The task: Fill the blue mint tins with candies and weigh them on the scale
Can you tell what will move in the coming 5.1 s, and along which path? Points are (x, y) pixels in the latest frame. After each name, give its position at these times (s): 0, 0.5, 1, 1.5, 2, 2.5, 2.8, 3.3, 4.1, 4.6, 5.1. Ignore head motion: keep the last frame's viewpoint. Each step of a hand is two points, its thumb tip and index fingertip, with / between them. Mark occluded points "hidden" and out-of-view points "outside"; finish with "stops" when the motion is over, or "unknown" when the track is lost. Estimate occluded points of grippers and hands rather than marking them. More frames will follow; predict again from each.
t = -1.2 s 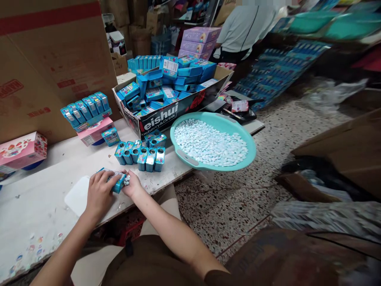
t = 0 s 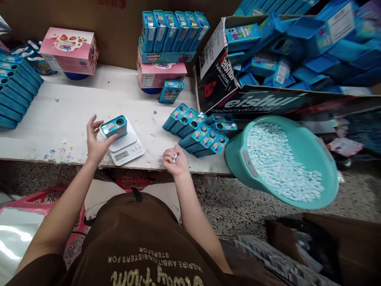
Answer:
handful of pale blue candies: (174, 158) (176, 158) (175, 158) (161, 142) (158, 151) (159, 152) (160, 152) (160, 152) (167, 154) (166, 156) (162, 167)
left hand: (117, 136)/(96, 116) (72, 146)/(73, 141) (73, 145)/(81, 144) (125, 155)/(125, 149) (156, 159)/(159, 155) (159, 161)/(163, 159) (158, 160)/(160, 161) (143, 141)/(144, 138) (120, 117)/(120, 117) (117, 145)/(118, 142) (157, 170)/(158, 168)
right hand: (174, 145)/(178, 153) (174, 147)/(178, 153) (174, 146)/(177, 152) (163, 130)/(165, 132) (160, 136)/(160, 141) (162, 139)/(162, 145) (161, 139)/(162, 144) (161, 142)/(165, 143) (166, 144)/(170, 145) (168, 147)/(168, 143) (163, 156)/(161, 152)

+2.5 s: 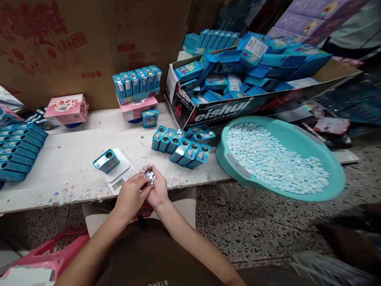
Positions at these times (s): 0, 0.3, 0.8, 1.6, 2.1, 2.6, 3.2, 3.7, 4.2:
handful of pale blue candies: (149, 176) (150, 177) (152, 176) (159, 176) (159, 178) (158, 190) (158, 183) (160, 187) (152, 185)
left hand: (150, 186)/(153, 183) (150, 185)/(152, 185) (130, 171)/(131, 168) (110, 154)/(111, 153) (107, 180)/(107, 176) (153, 194)/(154, 192) (152, 188)/(156, 184) (159, 193)/(161, 186) (147, 191)/(150, 189)
right hand: (149, 164)/(150, 170) (149, 164)/(150, 169) (152, 166)/(154, 167) (157, 167)/(159, 168) (160, 169)/(157, 166) (157, 179)/(153, 176) (158, 172)/(155, 169) (157, 175)/(157, 174) (149, 174)/(146, 172)

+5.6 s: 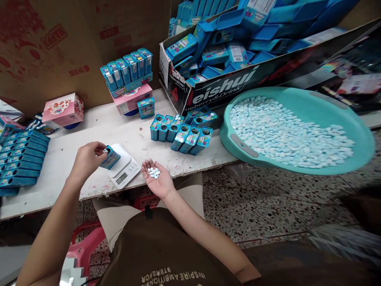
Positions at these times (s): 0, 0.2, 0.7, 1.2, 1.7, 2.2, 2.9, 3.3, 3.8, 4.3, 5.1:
handful of pale blue candies: (154, 172) (155, 172) (152, 176) (147, 193) (148, 194) (145, 192) (146, 192) (151, 188) (153, 185) (150, 186) (149, 193)
left hand: (107, 154)/(107, 150) (108, 154)/(109, 149) (111, 185)/(112, 183) (142, 202)/(143, 194) (146, 201)/(148, 198) (143, 202)/(146, 197) (136, 199)/(139, 195) (104, 152)/(105, 152) (108, 149)/(106, 150) (115, 185)/(115, 182) (144, 196)/(145, 194)
right hand: (153, 163)/(151, 160) (155, 163)/(152, 159) (152, 167)/(147, 164) (145, 182)/(138, 180) (144, 183)/(138, 182) (144, 180)/(138, 179) (144, 182)/(138, 181) (150, 178)/(145, 176) (152, 175)/(148, 173) (149, 176)/(143, 173) (147, 182)/(140, 180)

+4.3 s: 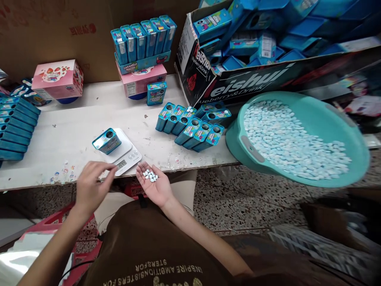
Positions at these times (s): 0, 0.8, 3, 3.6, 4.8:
blue mint tin: (165, 116) (165, 116) (165, 116) (158, 107) (105, 140)
handful of pale blue candies: (151, 176) (149, 183) (164, 164) (183, 163) (180, 170)
left hand: (115, 171)/(116, 168) (143, 186)/(145, 183) (78, 147)/(72, 138) (163, 115)/(165, 98) (102, 153)/(81, 136)
right hand: (150, 166)/(145, 162) (147, 171)/(140, 168) (163, 151)/(164, 159) (181, 150)/(182, 158) (177, 158)/(180, 165)

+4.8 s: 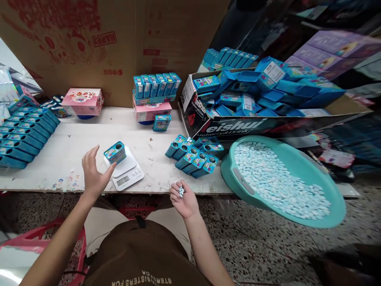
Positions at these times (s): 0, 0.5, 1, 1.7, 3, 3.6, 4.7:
blue mint tin: (115, 153) (115, 153) (115, 153) (118, 149) (131, 150) (117, 153) (84, 170)
handful of pale blue candies: (181, 191) (175, 191) (176, 187) (167, 178) (170, 170) hidden hidden
right hand: (178, 180)/(181, 187) (175, 181)/(177, 187) (174, 177)/(176, 183) (167, 169)/(167, 168) (170, 159)/(173, 166) (178, 168)/(182, 182) (164, 167)/(171, 180)

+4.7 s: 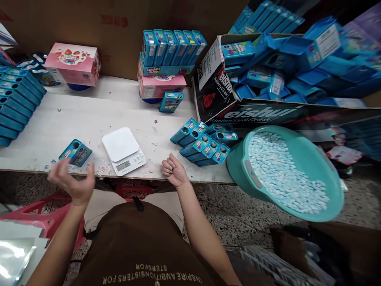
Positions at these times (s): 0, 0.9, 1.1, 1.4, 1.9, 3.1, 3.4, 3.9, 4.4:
blue mint tin: (76, 153) (76, 153) (76, 153) (76, 153) (76, 153) (77, 155) (99, 137) (114, 132) (117, 135)
left hand: (99, 167)/(79, 159) (144, 174)/(142, 173) (145, 177)/(144, 177) (146, 178)/(144, 176) (141, 183)/(140, 181) (81, 157)/(63, 148) (102, 142)/(92, 130) (120, 136)/(113, 125) (83, 146)/(72, 135)
right hand: (169, 152)/(175, 167) (178, 153)/(180, 168) stops

